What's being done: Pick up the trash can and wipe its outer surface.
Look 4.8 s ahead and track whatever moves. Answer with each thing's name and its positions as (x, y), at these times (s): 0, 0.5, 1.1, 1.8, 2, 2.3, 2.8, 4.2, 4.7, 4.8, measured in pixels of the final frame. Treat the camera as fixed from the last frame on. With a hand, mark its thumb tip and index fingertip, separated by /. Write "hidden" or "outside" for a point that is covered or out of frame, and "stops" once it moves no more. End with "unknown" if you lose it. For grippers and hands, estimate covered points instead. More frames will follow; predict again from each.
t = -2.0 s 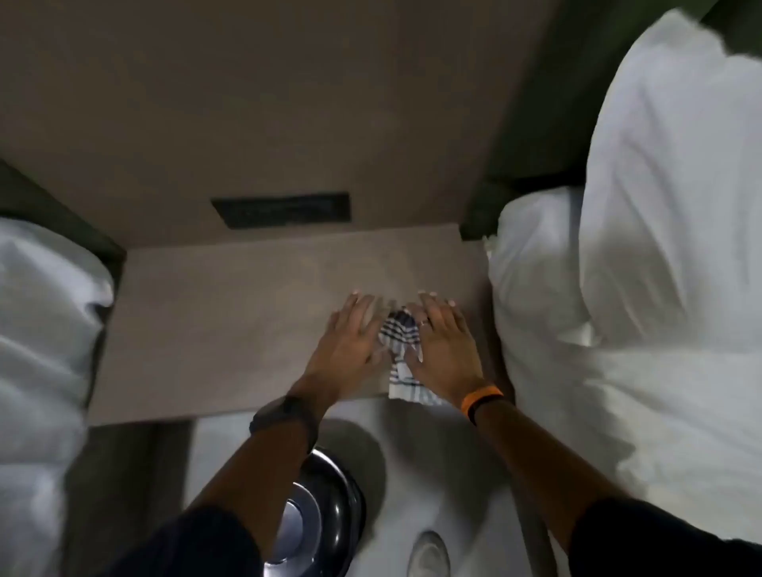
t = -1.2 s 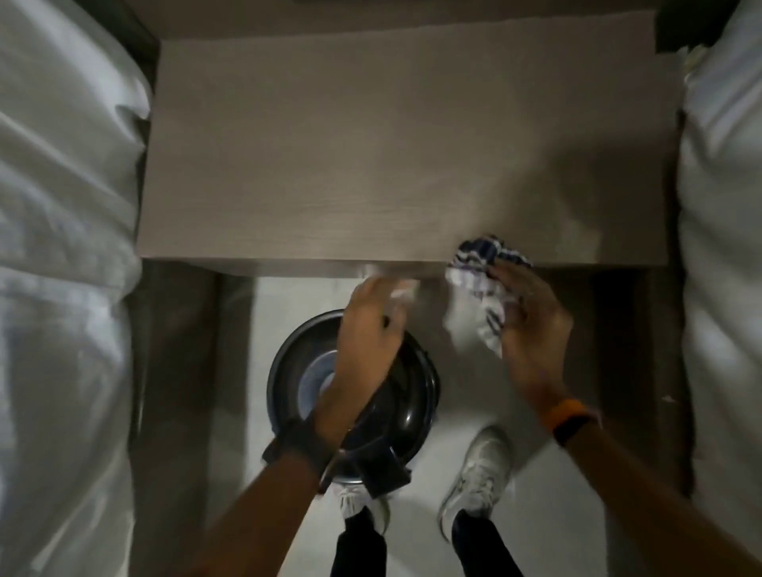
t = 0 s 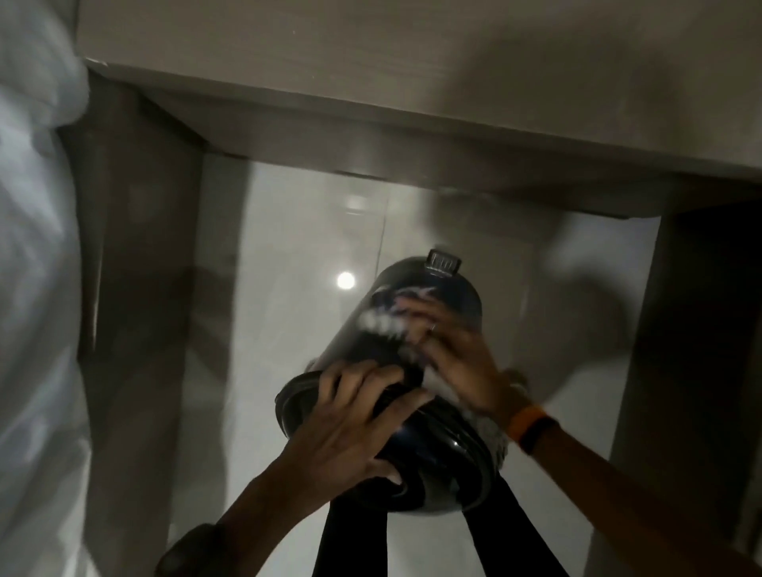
blue and white checkered rag: (405, 327) (352, 357) (417, 297) (445, 313) (478, 268) (430, 311) (451, 286) (549, 295) (538, 319) (532, 330)
dark pedal trash can with lid: (393, 381) (374, 374) (363, 347) (417, 348) (413, 348) (412, 340) (402, 332) (449, 323) (439, 333) (423, 347)
left hand: (397, 500)/(420, 393) (347, 450)/(326, 385) (405, 377)/(383, 296) (425, 325)/(381, 347) (422, 297)/(385, 331) (382, 256)/(349, 303) (331, 231)/(323, 277) (405, 209)/(416, 202) (542, 264)/(516, 244) (541, 275)/(508, 265)
right hand: (407, 325)/(388, 303) (390, 350)/(369, 328) (419, 308)/(418, 276) (454, 334)/(445, 302) (487, 258)/(485, 242) (453, 312)/(447, 283) (454, 303)/(453, 272) (566, 297)/(552, 278) (551, 310)/(542, 298) (541, 313)/(523, 306)

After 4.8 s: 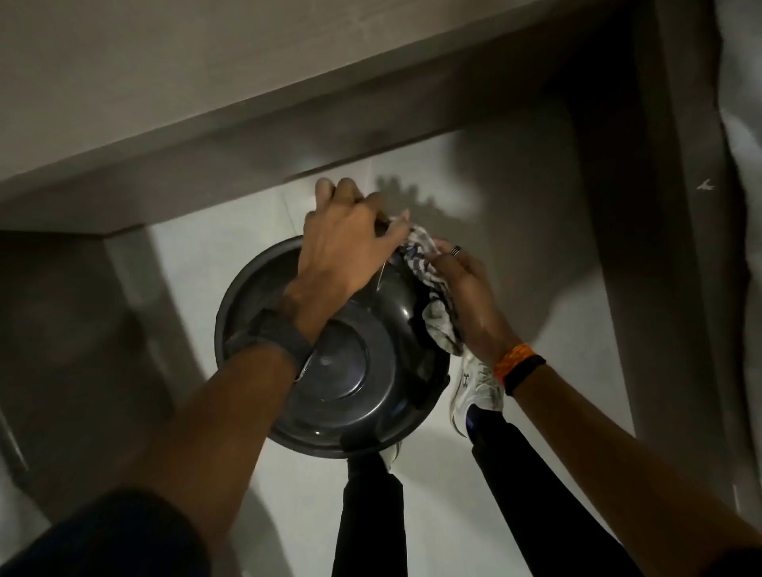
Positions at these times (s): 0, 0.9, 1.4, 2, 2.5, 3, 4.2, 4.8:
blue and white checkered rag: (429, 276) (412, 227) (404, 226) (419, 212) (396, 228) (367, 214) (429, 269) (375, 271)
dark pedal trash can with lid: (333, 339) (344, 321) (331, 316) (309, 266) (318, 298) (335, 294) (329, 331) (315, 326)
left hand: (405, 219)/(379, 222) (291, 244)/(269, 288) (248, 225)/(247, 275) (388, 272)/(362, 274) (364, 204)/(339, 260) (285, 150)/(283, 192) (414, 417)/(421, 349) (364, 364)/(320, 281)
right hand: (428, 256)/(410, 256) (407, 232)/(399, 209) (403, 224)/(399, 199) (415, 189)/(404, 173) (401, 250)/(397, 214) (382, 262)/(366, 227) (431, 291)/(421, 268) (384, 289)/(378, 252)

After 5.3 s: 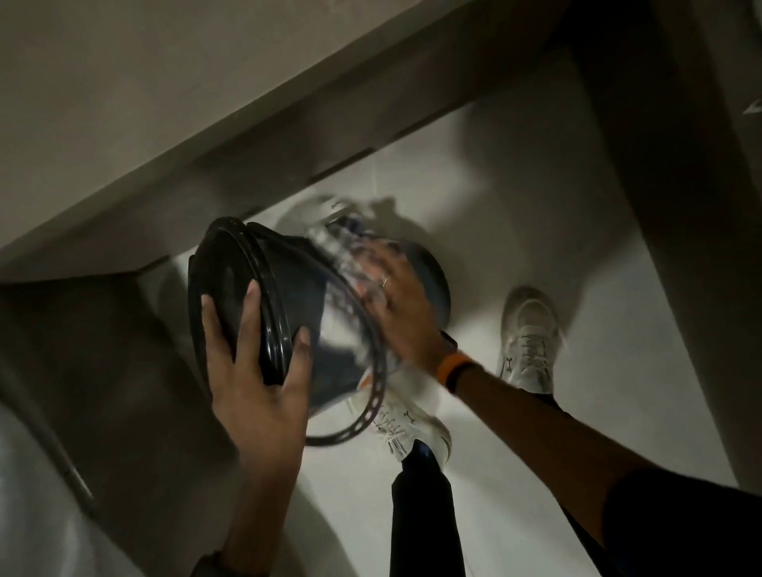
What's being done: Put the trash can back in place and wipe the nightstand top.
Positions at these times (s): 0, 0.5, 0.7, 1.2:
blue and white checkered rag: (345, 274) (398, 264) (436, 232) (500, 179)
dark pedal trash can with lid: (304, 319) (292, 331) (342, 327) (404, 307)
left hand: (305, 337)/(254, 290) (329, 349)/(274, 290) (408, 363)/(362, 293) (500, 316)/(437, 260)
right hand: (365, 270)/(352, 262) (406, 263)/(402, 250) (441, 236)/(434, 256) (529, 180)/(511, 168)

